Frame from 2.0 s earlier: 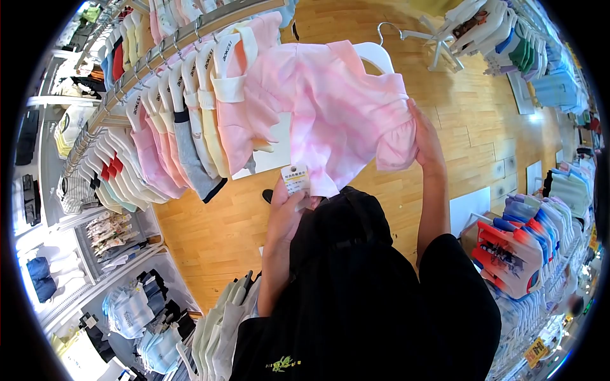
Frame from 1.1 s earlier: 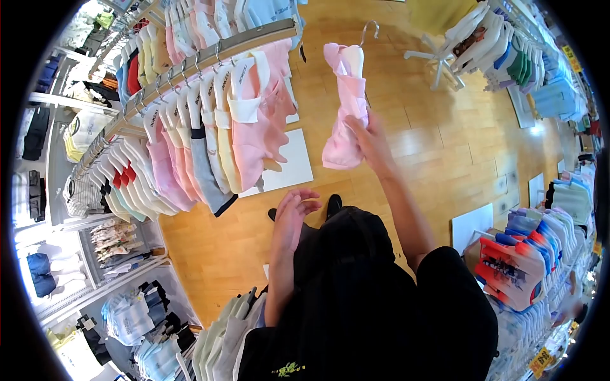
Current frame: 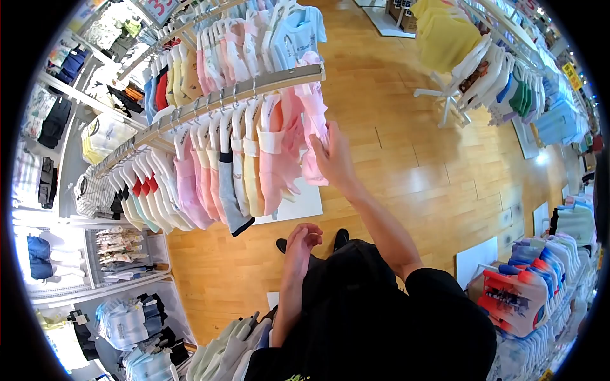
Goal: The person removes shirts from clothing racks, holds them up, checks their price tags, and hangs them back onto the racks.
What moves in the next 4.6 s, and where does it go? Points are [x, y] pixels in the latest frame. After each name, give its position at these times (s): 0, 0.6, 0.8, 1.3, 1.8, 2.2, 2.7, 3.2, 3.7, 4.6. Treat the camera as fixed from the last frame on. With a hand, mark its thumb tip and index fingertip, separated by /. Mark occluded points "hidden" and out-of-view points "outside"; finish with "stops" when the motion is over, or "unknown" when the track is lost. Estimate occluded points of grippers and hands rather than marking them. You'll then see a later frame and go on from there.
pink tie-dye shirt on white hanger: [313, 129] [309, 134] [309, 135] [309, 132] [314, 141] [314, 140] [304, 152] [304, 152] [304, 152] hidden
left hand: [305, 229]/[315, 227] [306, 228]/[316, 226] [306, 228]/[315, 226] [304, 224]/[307, 218] [332, 219]/[323, 194] [330, 225]/[328, 210] [256, 224]/[249, 216] [195, 243]/[193, 237] [173, 272]/[176, 269] [133, 256]/[136, 254]
right hand: [312, 137]/[319, 126] [309, 161]/[316, 145] [309, 163]/[315, 145] [306, 168]/[316, 153] [321, 208]/[327, 205] [321, 209]/[326, 203] [281, 220]/[291, 213] [257, 209]/[259, 209] [188, 240]/[195, 227] [172, 201]/[168, 201]

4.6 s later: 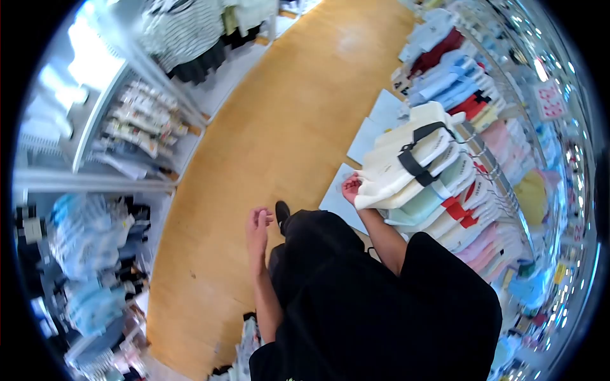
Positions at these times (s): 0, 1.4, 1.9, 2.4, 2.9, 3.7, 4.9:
light blue polo shirt with excavator print on white hanger: hidden [437, 88] [437, 88] [437, 88] [437, 88] [427, 83] [438, 73]
left hand: [262, 211]/[267, 209] [304, 55]/[305, 60] [369, 44]/[369, 48] [388, 68]/[386, 72] [396, 68]/[393, 71] [403, 74]/[400, 78] [412, 54]/[419, 55]
right hand: [360, 177]/[357, 173] [357, 133]/[357, 130] [403, 92]/[402, 90] [417, 95]/[416, 97] [424, 79]/[421, 83] [430, 75]/[428, 86] [412, 57]/[415, 62]

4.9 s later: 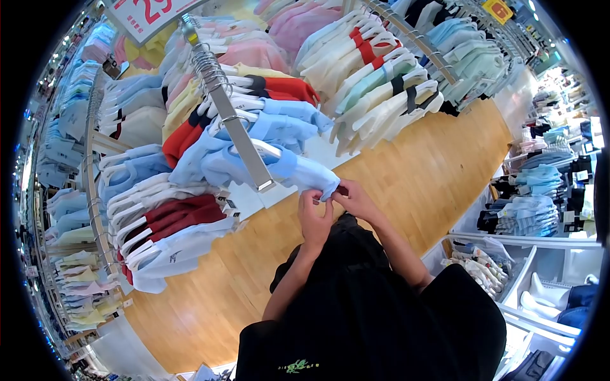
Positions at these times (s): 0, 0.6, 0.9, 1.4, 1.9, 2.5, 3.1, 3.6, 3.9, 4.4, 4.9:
light blue polo shirt with excavator print on white hanger: [272, 170] [262, 170] [263, 166] [271, 167] [271, 169] [273, 174] [280, 169] [280, 169] [285, 172] [283, 171] [279, 171]
left hand: [329, 199]/[321, 194] [335, 199]/[329, 196] [336, 198]/[327, 191] [318, 199]/[313, 192] [332, 206]/[329, 203] [335, 210]/[330, 210] [344, 217]/[340, 217] [342, 217]/[337, 216] [337, 212]/[334, 213] [333, 211]/[327, 209] [315, 204]/[309, 205]
right hand: [332, 195]/[326, 189] [335, 191]/[337, 188] [329, 200]/[331, 194] [342, 186]/[340, 198] [325, 195]/[319, 183] [312, 198]/[307, 187] [300, 182]/[297, 171] [292, 169]/[289, 159] [291, 171]/[288, 161] [297, 183]/[293, 174] [311, 201]/[307, 192]

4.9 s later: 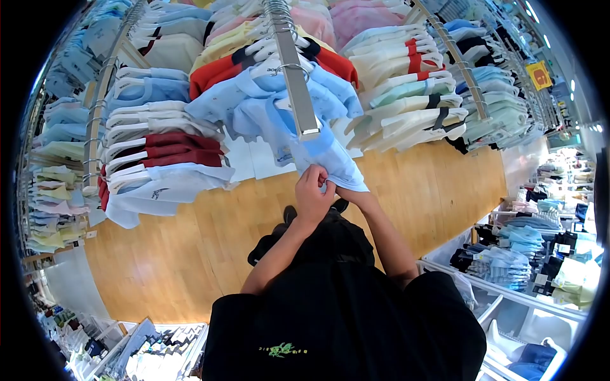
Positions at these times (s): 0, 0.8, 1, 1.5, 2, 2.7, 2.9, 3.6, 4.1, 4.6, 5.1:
light blue polo shirt with excavator print on white hanger: [300, 138] [313, 142] [307, 138] [302, 143] [302, 143] [303, 137] [301, 135] [300, 137] [299, 138] [300, 146] [304, 145]
left hand: [329, 179]/[324, 177] [326, 164]/[320, 164] [322, 157]/[316, 156] [313, 155]/[309, 155] [311, 154]/[308, 155] [326, 164]/[323, 163] [338, 172]/[334, 171] [332, 166]/[332, 163] [324, 162]/[325, 163] [326, 162]/[327, 159] [303, 171]/[301, 171]
right hand: [323, 176]/[322, 167] [339, 189]/[338, 181] [341, 182]/[344, 180] [354, 171]/[351, 173] [358, 170]/[353, 175] [356, 169]/[352, 169] [358, 167]/[355, 168] [357, 168]/[361, 163] [363, 169]/[363, 164] [329, 208]/[330, 193] [336, 198]/[333, 199]

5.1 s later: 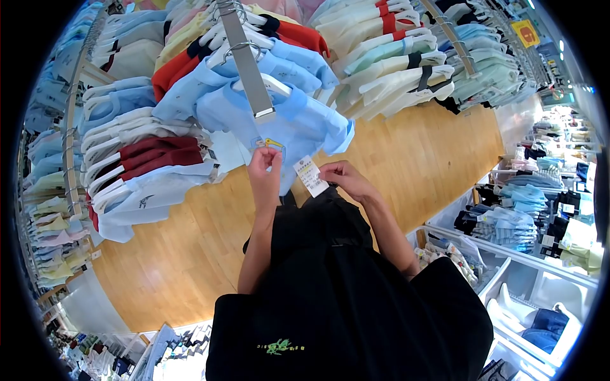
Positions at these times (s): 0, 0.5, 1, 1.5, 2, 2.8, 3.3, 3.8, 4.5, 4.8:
left hand: [279, 153]/[276, 153] [296, 169]/[299, 167] [298, 170]/[299, 166] [296, 168]/[296, 165] [296, 170]/[295, 166] [292, 167]/[294, 171] [293, 170]/[294, 169] stops
right hand: [320, 177]/[317, 177] [311, 166]/[306, 162] [306, 161]/[306, 161] [308, 166]/[306, 167] [304, 165]/[307, 169] [302, 169]/[309, 172] [308, 164]/[308, 169] [307, 168]/[309, 173] [309, 163]/[307, 167] [308, 161]/[305, 166]

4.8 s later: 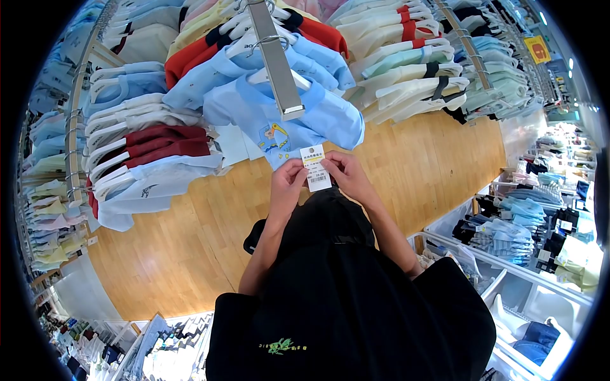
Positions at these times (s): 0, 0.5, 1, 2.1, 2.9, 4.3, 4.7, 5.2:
light blue polo shirt with excavator print on white hanger: [285, 116] [285, 116] [286, 121] [263, 107] [334, 105] [416, 121] [415, 122] [421, 123]
left hand: [307, 169]/[310, 165] [306, 169]/[309, 165] [288, 167]/[290, 174] [310, 173]/[312, 179] [302, 167]/[306, 173] [280, 128]/[298, 119] [276, 125]/[302, 116] [296, 132]/[305, 132]
right hand: [323, 162]/[319, 167] [322, 163]/[318, 168] [329, 158]/[322, 163] [309, 112]/[315, 92] [382, 112]/[382, 106] [491, 157]/[486, 156] stops

